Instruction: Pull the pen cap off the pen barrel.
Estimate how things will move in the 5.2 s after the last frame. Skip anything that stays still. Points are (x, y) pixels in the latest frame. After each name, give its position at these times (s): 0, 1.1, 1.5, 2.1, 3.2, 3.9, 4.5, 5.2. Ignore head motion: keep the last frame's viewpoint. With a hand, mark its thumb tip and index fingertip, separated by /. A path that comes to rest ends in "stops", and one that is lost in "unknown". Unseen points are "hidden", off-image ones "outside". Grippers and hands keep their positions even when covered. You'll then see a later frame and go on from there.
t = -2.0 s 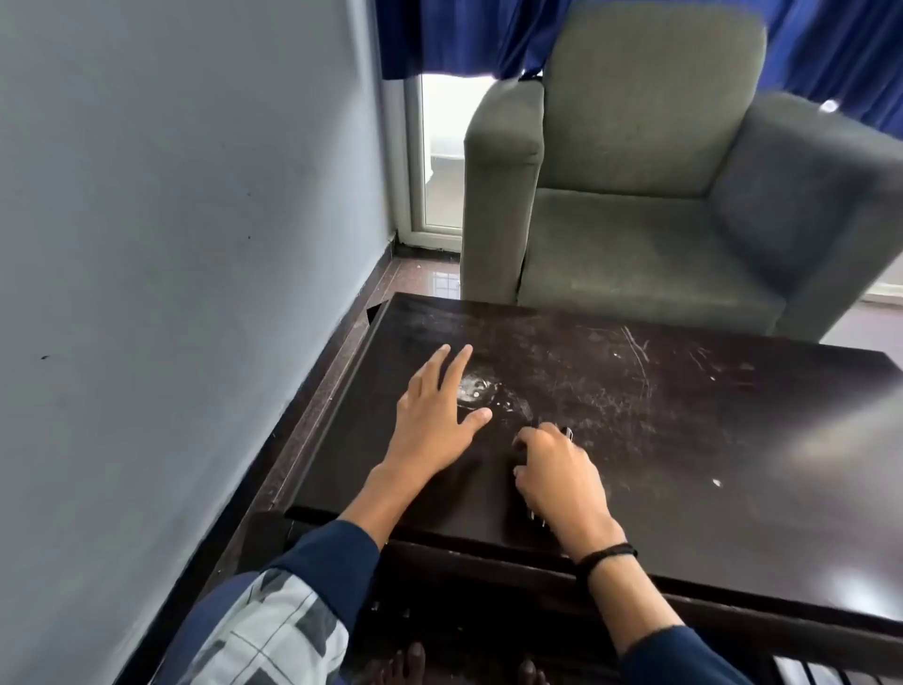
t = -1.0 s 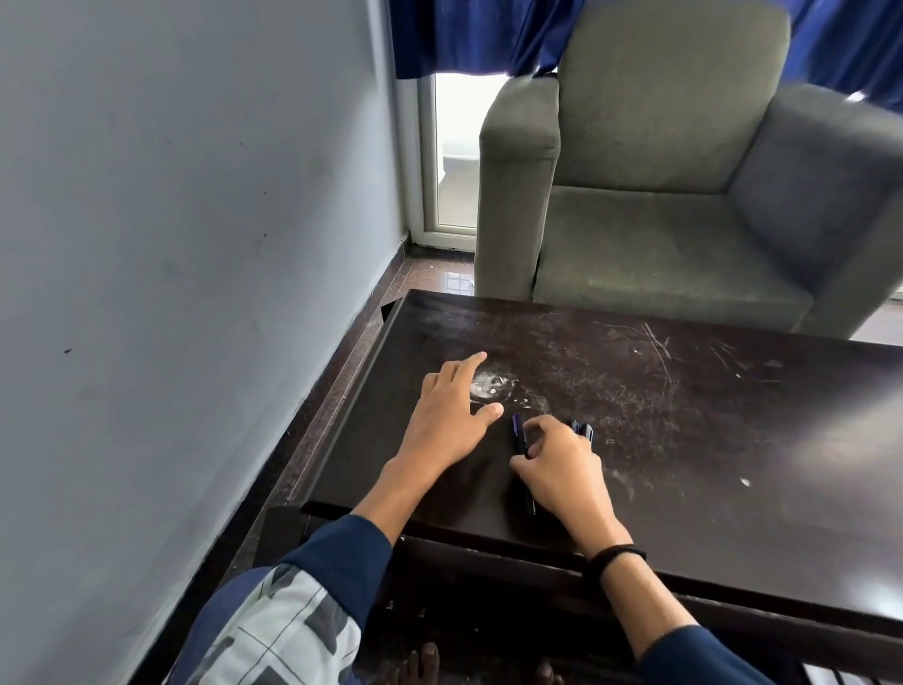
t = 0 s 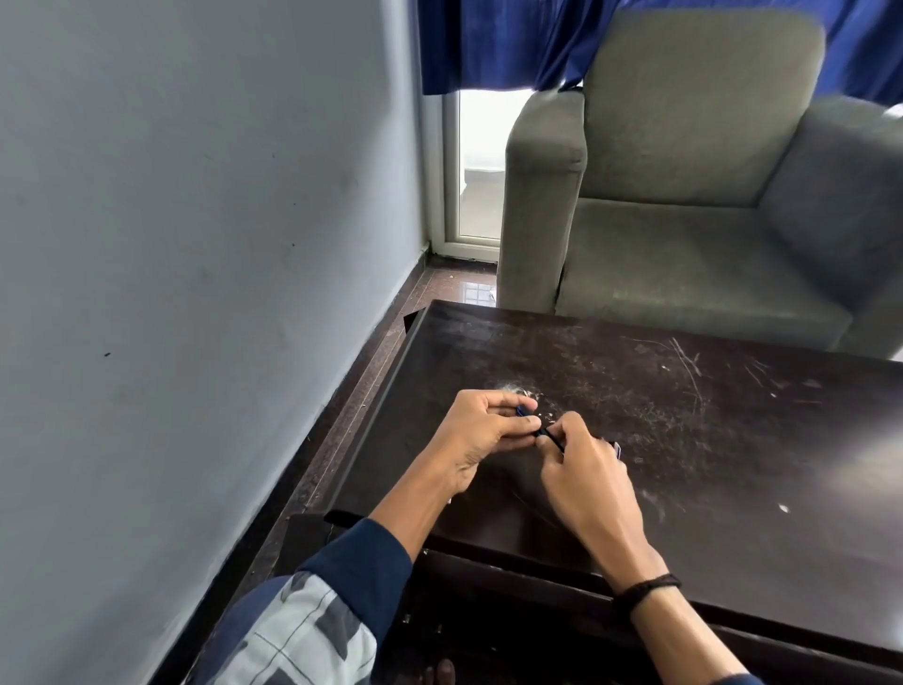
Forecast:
black pen barrel: (559, 445) (584, 453) (574, 492) (545, 456) (557, 428) stops
black pen cap: (528, 415) (518, 454) (518, 470) stops
black and blue pen tip section: hidden (568, 416) (581, 422) (598, 421) (577, 428) (571, 423) stops
left hand: (539, 426)/(537, 411) (522, 446)/(523, 415) (532, 455)/(519, 430) (565, 449)/(560, 442) (564, 430)/(567, 422) (550, 419)/(549, 433) stops
right hand: (545, 433)/(552, 443) (568, 421)/(571, 442) (567, 420)/(570, 440) (588, 418)/(592, 424) (574, 416)/(580, 434) (576, 409)/(573, 431) (572, 417)/(571, 424) (571, 420)/(573, 425)

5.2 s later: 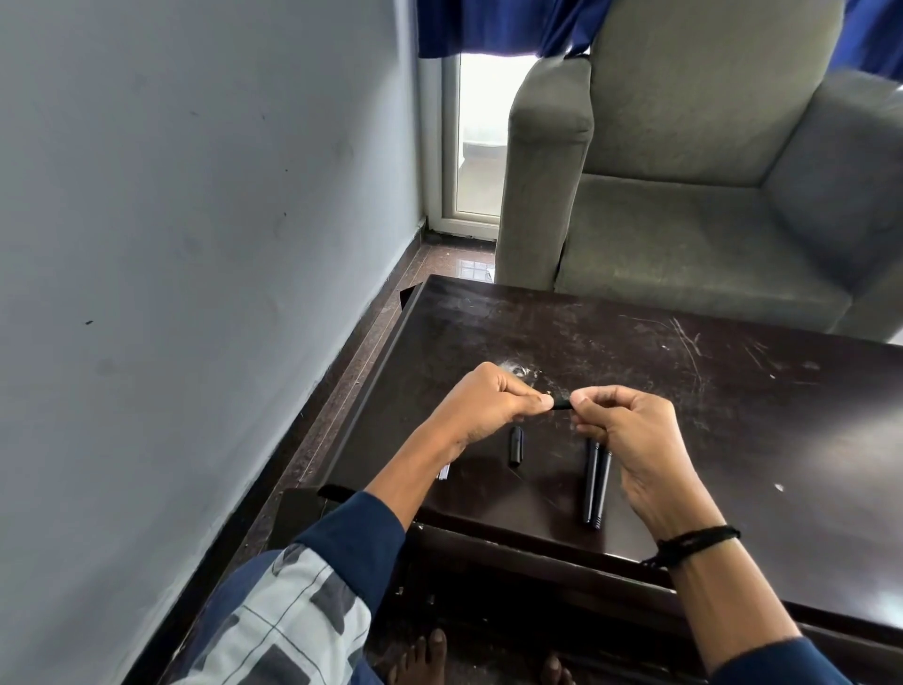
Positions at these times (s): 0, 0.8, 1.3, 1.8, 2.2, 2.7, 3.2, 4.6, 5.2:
left hand: (551, 402)/(551, 405) (549, 403)/(548, 407) (545, 395)/(525, 431) (545, 396)/(514, 429) (543, 399)/(531, 431) (545, 402)/(533, 433) (548, 405)/(548, 426) (547, 404)/(547, 428) (545, 402)/(550, 421)

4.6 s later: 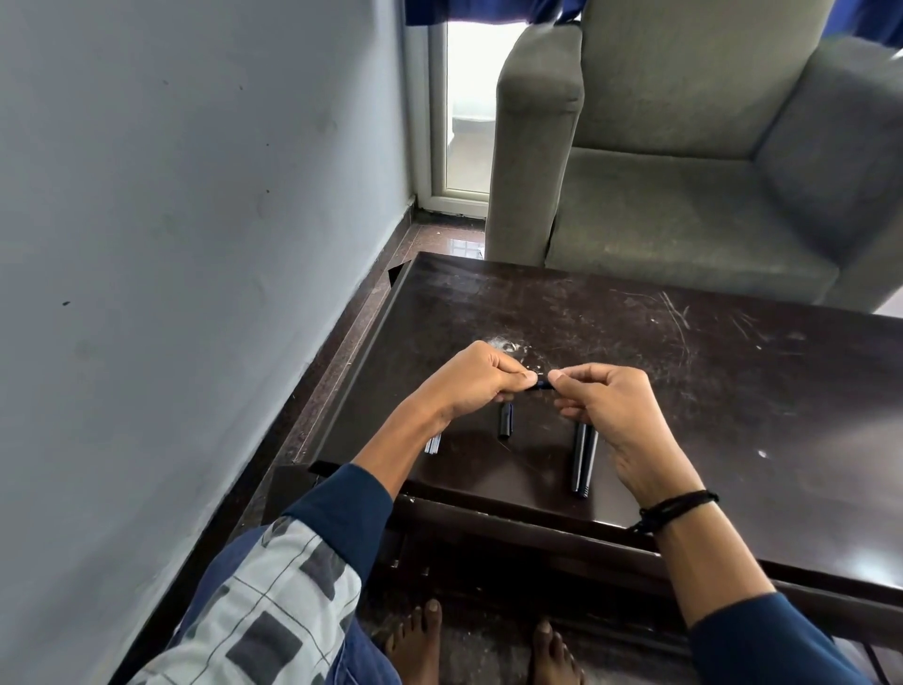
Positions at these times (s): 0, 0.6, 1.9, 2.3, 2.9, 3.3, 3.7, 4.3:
black and blue pen tip section: (547, 381) (547, 380) (547, 388) (565, 387) (556, 384) (547, 386) (548, 384) (578, 376)
right hand: (550, 374)/(552, 381) (547, 372)/(551, 372) (547, 383)/(549, 382) (537, 393)/(547, 381) (541, 381)/(547, 381) (545, 382)/(548, 383) (548, 379)/(549, 381) (571, 374)/(576, 358)

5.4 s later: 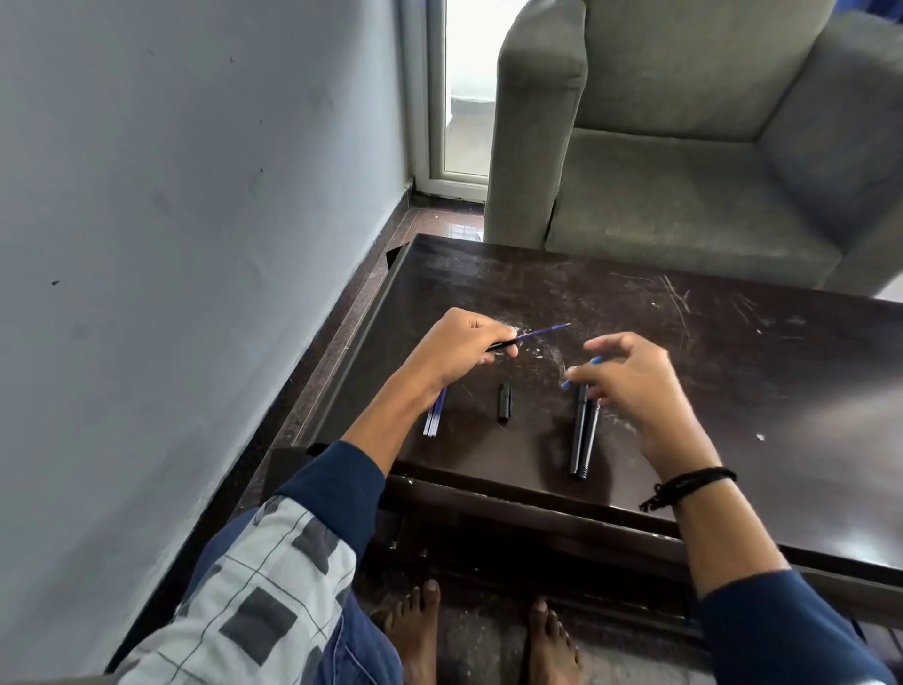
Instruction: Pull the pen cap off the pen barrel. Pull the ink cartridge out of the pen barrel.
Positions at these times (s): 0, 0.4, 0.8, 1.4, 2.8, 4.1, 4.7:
black pen barrel: (498, 345) (495, 342) (501, 357) (518, 360) (452, 292) (422, 316) (447, 337)
black and blue pen tip section: (581, 371) (536, 419) (518, 421) stops
blue ink cartridge: (535, 333) (524, 327) (533, 343) (555, 346) (566, 426) (514, 412) (514, 412)
blue ink cartridge: (440, 410) (440, 410) (440, 410) (440, 410) (440, 410) (441, 395) (481, 356)
left hand: (512, 327)/(518, 357) (508, 323)/(512, 353) (515, 339)/(520, 363) (534, 347)/(531, 375) (448, 289)/(457, 292) (413, 319)/(432, 315) (435, 346)/(455, 335)
right hand: (559, 375)/(581, 353) (529, 422)/(544, 384) (543, 373)/(549, 377) (558, 350)/(552, 345) (606, 383)/(601, 401) (481, 430)/(454, 429) (483, 369)/(475, 364)

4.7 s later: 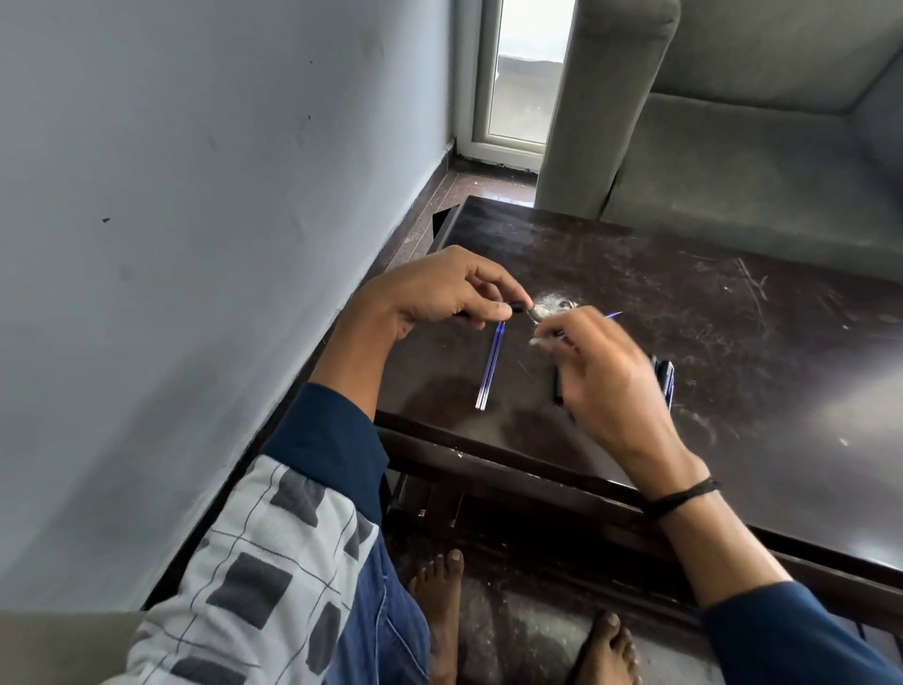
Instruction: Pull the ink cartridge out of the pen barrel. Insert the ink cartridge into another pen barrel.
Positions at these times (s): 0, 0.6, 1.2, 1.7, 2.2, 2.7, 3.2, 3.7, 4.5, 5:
black pen barrel: (514, 306) (518, 326) (516, 329) (517, 337) hidden hidden hidden hidden (521, 332) (525, 335)
black and blue pen tip section: (576, 403) (576, 403) (576, 403) (576, 403) (576, 403) (576, 403) (576, 403) (576, 403) (578, 401) (600, 361)
blue ink cartridge: (578, 328) (583, 333) (576, 340) (562, 348) (567, 347) (568, 341) (559, 333) (550, 336) (541, 327) (545, 329)
left hand: (501, 315)/(522, 305) (527, 336)/(548, 323) (537, 343)/(544, 333) (540, 344)/(545, 341) (543, 350)/(542, 346) (539, 341)/(538, 341) (538, 342)/(537, 342) (532, 347)/(537, 341) (523, 338)/(536, 331) (525, 341)/(538, 334)
right hand: (552, 344)/(544, 337) (564, 330)/(570, 328) (561, 338)/(571, 336) (552, 353)/(564, 340) (571, 355)/(571, 354) (566, 346)/(563, 342) (567, 349)/(567, 344) (568, 358)/(570, 353) (566, 395)/(586, 383) (600, 362)/(590, 341)

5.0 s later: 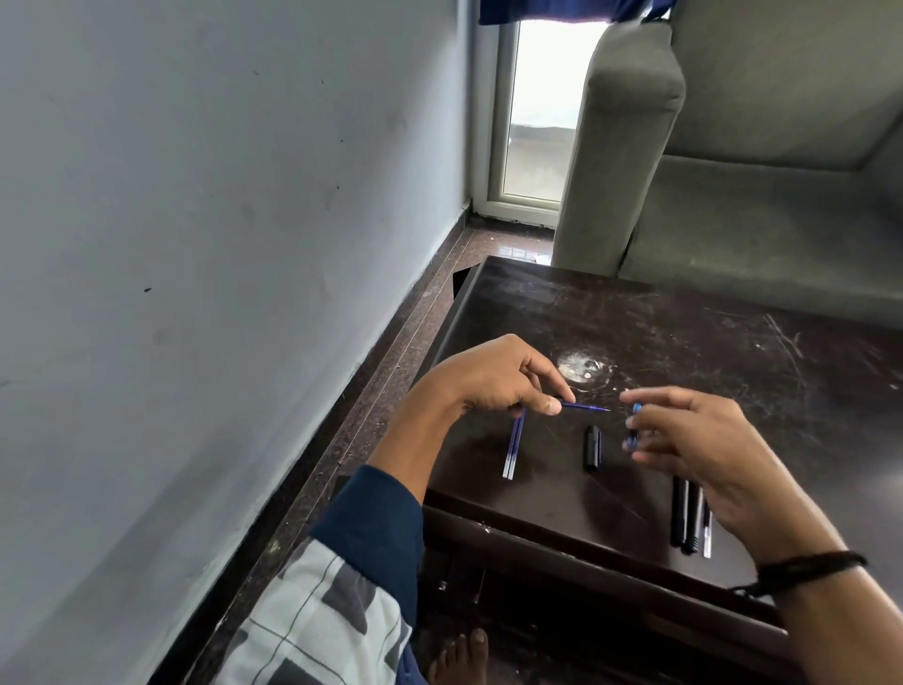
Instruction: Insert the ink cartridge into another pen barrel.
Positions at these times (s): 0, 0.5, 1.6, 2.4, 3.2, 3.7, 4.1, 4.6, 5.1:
black pen barrel: (553, 401) (550, 401) (577, 399) stops
black and blue pen tip section: (634, 427) (629, 405) (602, 403) stops
left hand: (554, 408)/(567, 400) (552, 405)/(565, 397) (577, 409)/(586, 396) stops
right hand: (634, 430)/(622, 407) (629, 400)/(638, 388) (610, 400)/(612, 402) (614, 398)/(617, 408) (608, 409)/(616, 399) (608, 415)/(617, 398) (603, 408)/(610, 400) (603, 403)/(612, 402) (605, 396)/(611, 405)

